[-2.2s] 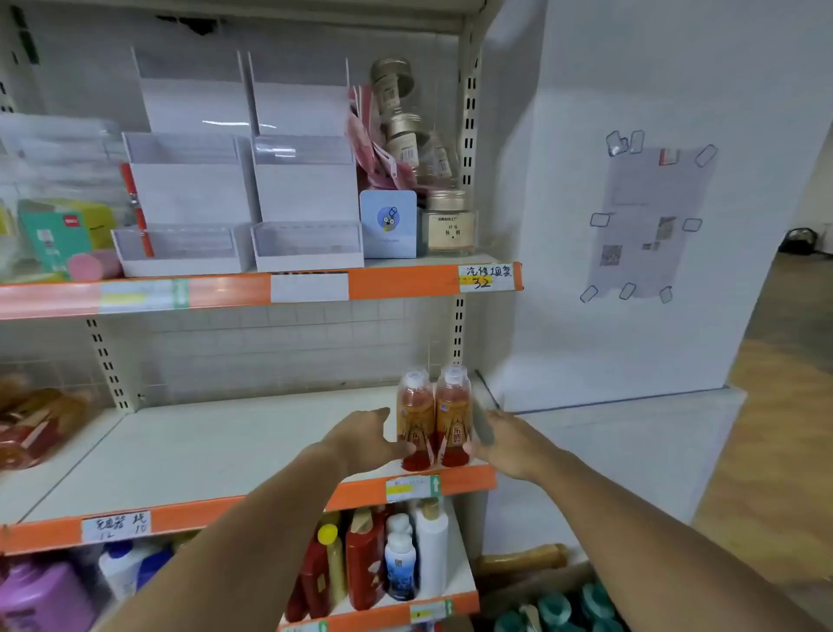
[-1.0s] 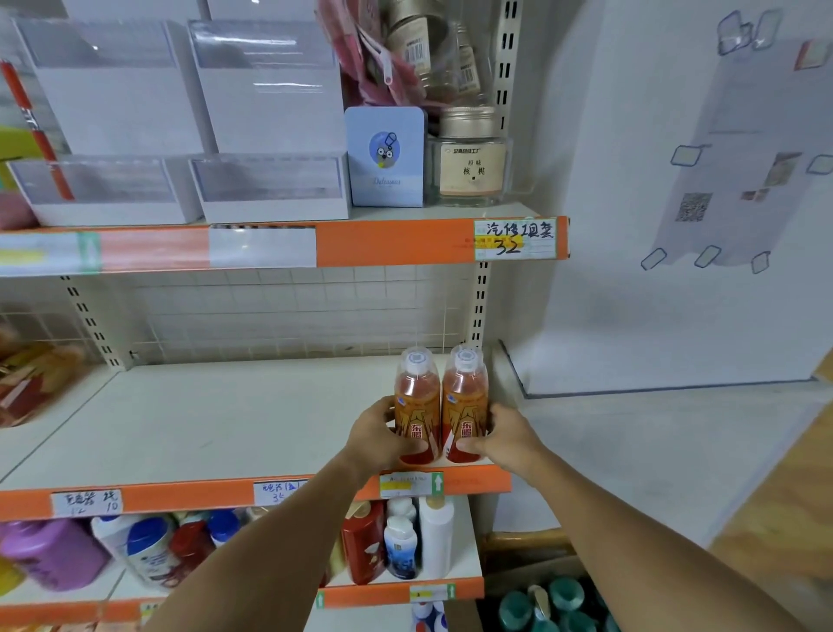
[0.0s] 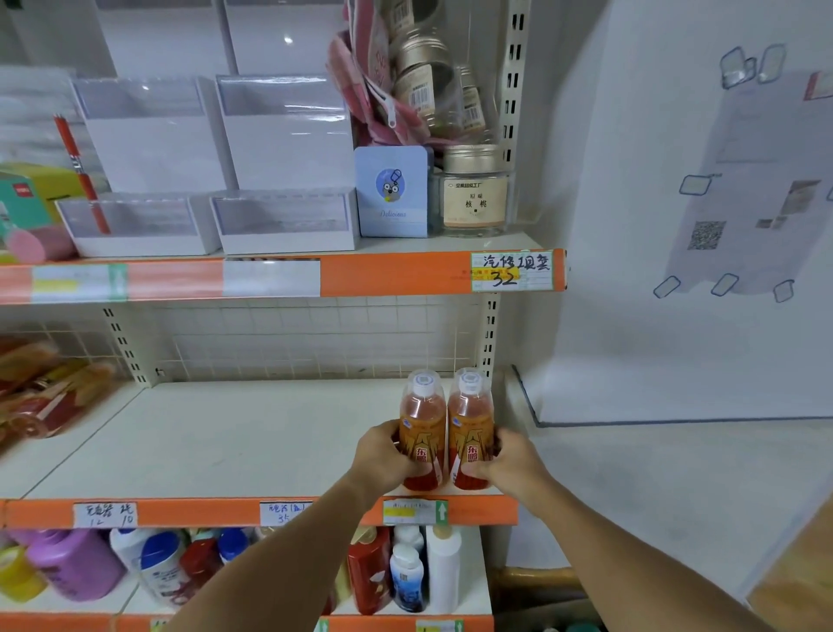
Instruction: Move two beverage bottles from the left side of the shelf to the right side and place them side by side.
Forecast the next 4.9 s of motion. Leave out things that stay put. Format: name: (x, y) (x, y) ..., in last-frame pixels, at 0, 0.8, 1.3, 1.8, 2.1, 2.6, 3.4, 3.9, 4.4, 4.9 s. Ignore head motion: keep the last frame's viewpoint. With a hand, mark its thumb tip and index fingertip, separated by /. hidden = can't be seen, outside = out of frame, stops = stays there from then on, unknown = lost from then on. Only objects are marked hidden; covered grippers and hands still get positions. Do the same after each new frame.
amber drink bottle with white cap: (423, 431) (232, 437) outside outside outside outside outside outside outside (23, 379)
amber drink bottle with white cap: (471, 429) (307, 417) (60, 451) outside outside outside outside outside outside (70, 383)
left hand: (427, 474)/(419, 440) (247, 478)/(239, 450) outside outside outside outside outside outside outside (12, 415)/(28, 386)
right hand: (460, 469)/(469, 443) (300, 469)/(308, 433) (50, 516)/(59, 476) outside outside outside outside outside outside (46, 424)/(72, 396)

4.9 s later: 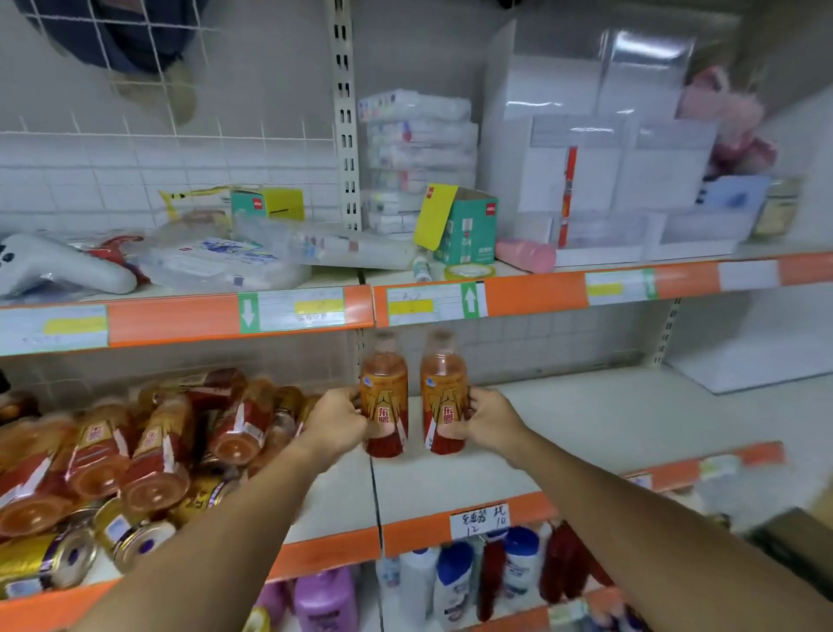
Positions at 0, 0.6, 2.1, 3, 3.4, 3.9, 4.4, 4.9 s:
amber drink bottle with white cap: (384, 397) (550, 400) (681, 369) (642, 355) (632, 353) (624, 354) (624, 353) (630, 350)
amber drink bottle with white cap: (444, 395) (627, 412) (744, 369) (685, 351) (668, 348) (655, 350) stops
left hand: (391, 434)/(388, 405) (552, 439)/(550, 409) (685, 397)/(678, 374) (654, 371)/(632, 356) (643, 372)/(620, 355) (633, 371)/(615, 354) (634, 371)/(615, 353) (643, 362)/(624, 354)
right hand: (440, 436)/(444, 408) (610, 456)/(615, 428) (729, 405)/(724, 381) (674, 378)/(675, 363) (658, 372)/(657, 358) (648, 368)/(641, 354) (649, 369)/(641, 354) (651, 362)/(646, 357)

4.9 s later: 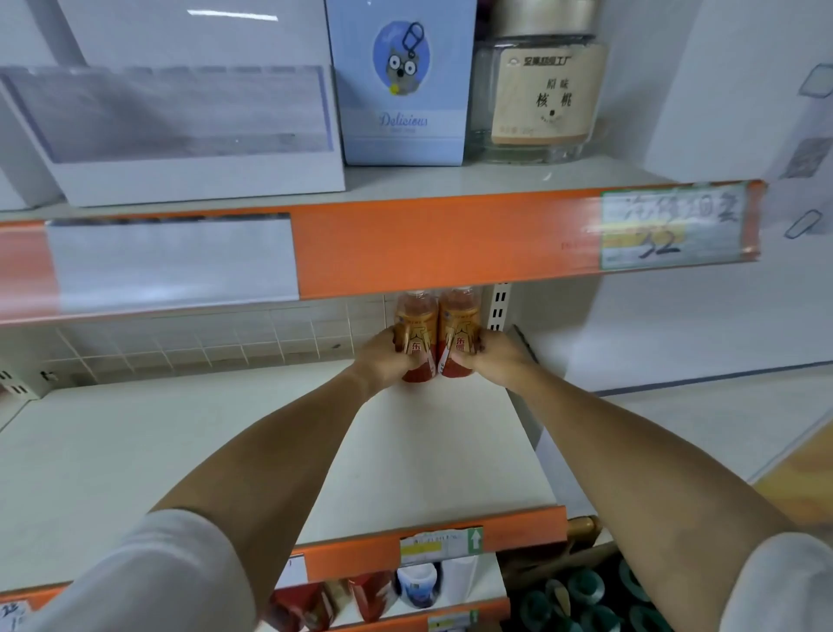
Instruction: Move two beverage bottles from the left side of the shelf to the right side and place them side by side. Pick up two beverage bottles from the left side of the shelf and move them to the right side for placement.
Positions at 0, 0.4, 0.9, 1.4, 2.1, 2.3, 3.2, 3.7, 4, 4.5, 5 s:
left hand: (427, 355)/(418, 338) (426, 367)/(421, 344) (416, 392)/(389, 349) (340, 437)/(297, 376) (21, 594)/outside outside outside outside outside outside outside
right hand: (449, 354)/(456, 343) (457, 382)/(480, 340) (464, 392)/(494, 337) (419, 411)/(442, 341) (230, 461)/(260, 376) (143, 485)/(184, 392) outside outside outside outside outside

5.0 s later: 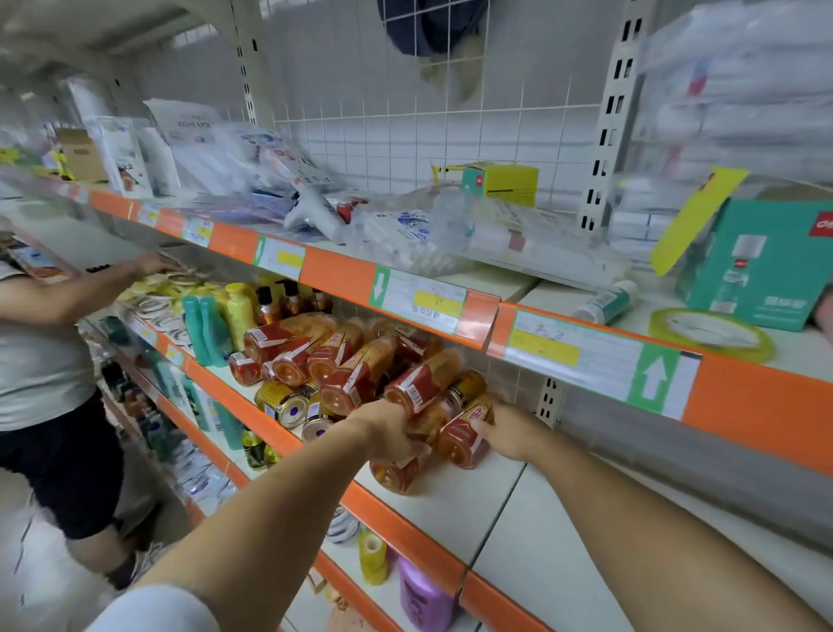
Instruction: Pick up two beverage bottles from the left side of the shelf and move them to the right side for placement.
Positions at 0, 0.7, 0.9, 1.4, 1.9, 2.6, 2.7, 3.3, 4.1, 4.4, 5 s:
amber drink bottle with white cap: (427, 381) (427, 381) (427, 381) (423, 386) (436, 390) (441, 382) (437, 380) (412, 374) (456, 399) (523, 434) (785, 625)
amber drink bottle with white cap: (469, 433) (470, 430) (469, 430) (471, 429) (470, 428) (469, 429) (469, 428) (469, 421) (523, 428) (612, 477) outside
left hand: (428, 445)/(407, 426) (442, 411)/(411, 420) (420, 369)/(409, 379) (415, 367)/(409, 369) (446, 386)/(435, 387) (445, 395)/(443, 383) (442, 397)/(440, 375) (409, 410)/(407, 360) (448, 433)/(456, 400) (512, 480)/(523, 441) outside
right hand: (471, 419)/(478, 408) (464, 412)/(481, 424) (464, 413)/(482, 421) (462, 416)/(478, 418) (456, 416)/(474, 419) (455, 424)/(471, 433) (453, 422)/(471, 430) (449, 428)/(473, 419) (505, 459)/(522, 430) (586, 517)/(614, 479) outside

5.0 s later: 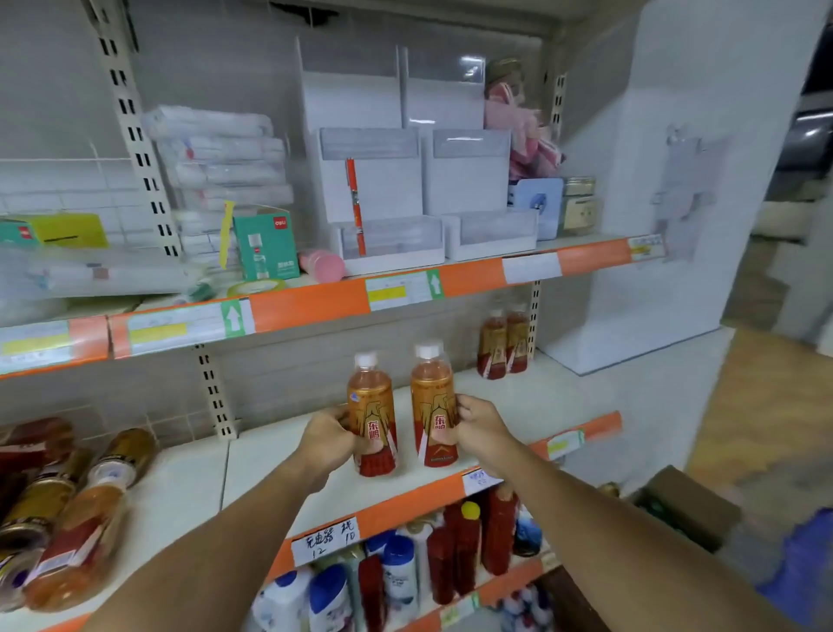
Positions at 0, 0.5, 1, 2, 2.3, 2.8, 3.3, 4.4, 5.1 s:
amber drink bottle with white cap: (372, 416) (489, 406) (541, 393) (510, 358) (511, 356) (507, 354) (506, 356) (508, 355) (512, 352)
amber drink bottle with white cap: (433, 405) (571, 415) (609, 402) (558, 350) (554, 347) (549, 342) (538, 345) stops
left hand: (379, 453)/(373, 416) (497, 449)/(493, 419) (545, 432)/(541, 405) (523, 381)/(511, 363) (523, 381)/(511, 361) (521, 378)/(508, 359) (519, 381)/(508, 362) (519, 379)/(507, 358) (528, 366)/(505, 360)
right hand: (430, 441)/(432, 409) (561, 455)/(561, 422) (599, 438)/(601, 409) (553, 380)/(551, 358) (553, 375)/(548, 358) (547, 369)/(543, 353) (536, 372)/(532, 354) (537, 374)/(531, 355) (546, 367)/(539, 356)

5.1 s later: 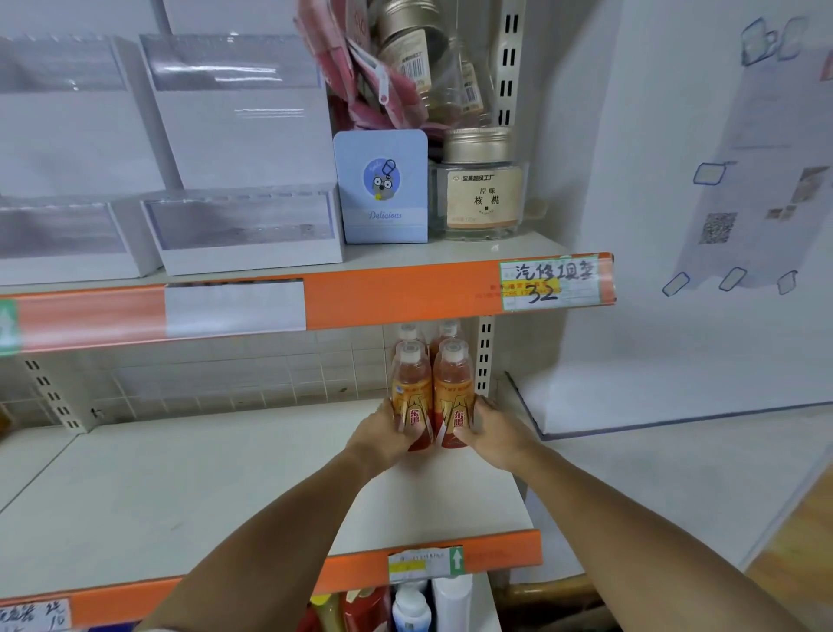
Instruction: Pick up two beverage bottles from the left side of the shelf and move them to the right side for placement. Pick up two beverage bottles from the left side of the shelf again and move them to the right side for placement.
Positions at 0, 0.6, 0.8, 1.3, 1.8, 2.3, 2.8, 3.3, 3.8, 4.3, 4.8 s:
left hand: (422, 421)/(407, 403) (415, 431)/(391, 392) (374, 434)/(345, 389) (150, 480)/(124, 430) outside outside outside outside outside outside outside
right hand: (454, 427)/(463, 403) (462, 426)/(483, 385) (446, 426)/(472, 380) (297, 450)/(330, 393) (52, 523)/(111, 444) outside outside outside outside outside outside

